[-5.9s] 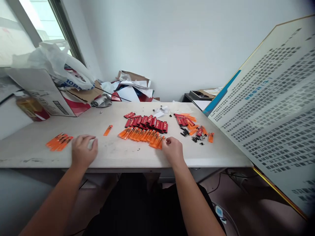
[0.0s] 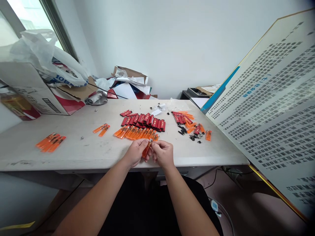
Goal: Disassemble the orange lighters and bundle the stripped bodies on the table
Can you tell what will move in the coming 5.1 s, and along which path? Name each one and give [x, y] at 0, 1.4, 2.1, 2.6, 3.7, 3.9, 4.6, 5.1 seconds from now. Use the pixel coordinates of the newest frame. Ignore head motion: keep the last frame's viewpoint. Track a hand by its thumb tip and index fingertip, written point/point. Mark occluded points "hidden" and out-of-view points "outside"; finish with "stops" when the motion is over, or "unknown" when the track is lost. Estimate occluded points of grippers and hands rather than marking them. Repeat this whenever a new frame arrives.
orange lighter: [147, 149] [136, 142] [136, 139] [110, 129] [101, 130] stops
orange lighter: hidden hidden hidden hidden [145, 143] [144, 148] [146, 154] [146, 154]
left hand: [150, 139]/[150, 147] [134, 130]/[141, 138] [136, 134]/[139, 140] [115, 130]/[117, 129] [144, 143]/[148, 142] [147, 142]/[149, 143] [150, 145]/[149, 153] [151, 146]/[148, 154]
right hand: [152, 142]/[151, 147] [159, 145]/[157, 148] [159, 145]/[157, 149] [158, 145]/[156, 149] [144, 147]/[146, 147] [149, 143]/[149, 143] [151, 147]/[150, 148] [152, 147]/[152, 150]

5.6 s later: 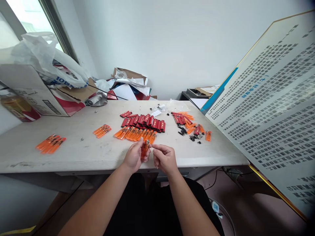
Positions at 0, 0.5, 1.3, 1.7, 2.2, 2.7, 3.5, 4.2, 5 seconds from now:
orange lighter: [145, 150] [140, 144] [141, 145] [140, 145] [137, 145] [106, 129] stops
orange lighter: hidden hidden hidden hidden hidden [154, 137] [147, 147] stops
left hand: [145, 138]/[150, 147] [141, 136]/[145, 141] [138, 135]/[147, 142] [141, 137]/[146, 143] [136, 135]/[140, 139] [109, 131]/[108, 133] [150, 145]/[150, 142] [150, 141]/[149, 148] [150, 143]/[153, 147]
right hand: [153, 149]/[150, 147] [154, 150]/[151, 148] [153, 149]/[152, 148] [153, 149]/[151, 149] [153, 148]/[152, 147] [151, 136]/[153, 139] [145, 151]/[144, 149] [153, 140]/[152, 144] [155, 141]/[153, 144]

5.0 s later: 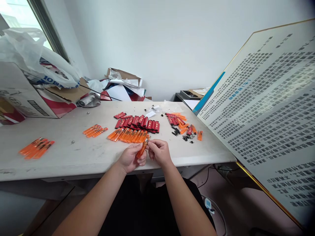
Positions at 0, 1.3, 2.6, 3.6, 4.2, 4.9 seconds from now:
orange lighter: [142, 149] [135, 143] [97, 134] stops
orange lighter: hidden hidden [151, 139] [114, 140] [106, 140] [129, 151]
left hand: [144, 144]/[148, 148] [131, 136]/[137, 137] [118, 133]/[120, 131] [113, 135]/[117, 142] [105, 133]/[112, 136] [127, 143]/[135, 151]
right hand: [149, 142]/[147, 145] [152, 139]/[150, 142] [150, 143]/[151, 141] [149, 143]/[149, 146] [149, 143]/[148, 146] [144, 146]/[141, 147]

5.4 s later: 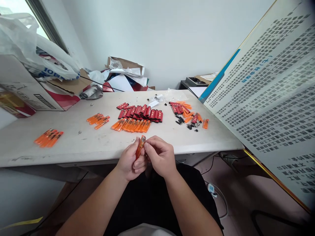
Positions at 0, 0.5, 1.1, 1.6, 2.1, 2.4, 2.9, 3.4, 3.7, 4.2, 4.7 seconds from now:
orange lighter: [140, 147] [140, 146] [106, 122] [106, 122] [103, 120] [102, 118] [101, 121] stops
orange lighter: hidden hidden [149, 126] [147, 125] [156, 127] [157, 126] [152, 129] [131, 128] stops
left hand: [138, 138]/[143, 153] [138, 137]/[142, 152] [110, 122]/[107, 125] [109, 123]/[105, 125] [107, 121]/[104, 123] [107, 118]/[102, 118] [155, 129]/[157, 130] [129, 120]/[135, 128] [128, 120]/[133, 129] stops
right hand: [145, 144]/[142, 146] [145, 144]/[142, 147] [149, 128]/[149, 130] [146, 127]/[148, 128] [154, 131]/[154, 132] [154, 130]/[155, 127] [150, 135]/[151, 134] [158, 129]/[157, 131] stops

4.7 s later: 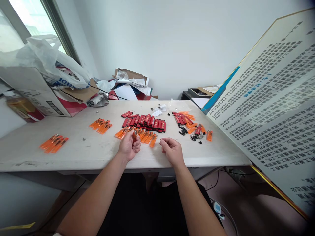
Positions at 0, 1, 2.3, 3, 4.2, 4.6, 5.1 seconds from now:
orange lighter: [134, 136] [137, 139] [132, 159] [133, 159] [107, 127] [108, 128] [108, 130]
left hand: [134, 130]/[137, 139] [139, 137]/[142, 135] [130, 157]/[133, 147] [131, 160]/[135, 149] [108, 121]/[111, 128] stops
right hand: [161, 140]/[160, 142] [161, 140]/[160, 142] [136, 156]/[132, 158] [136, 160]/[134, 171] [162, 148]/[161, 151] stops

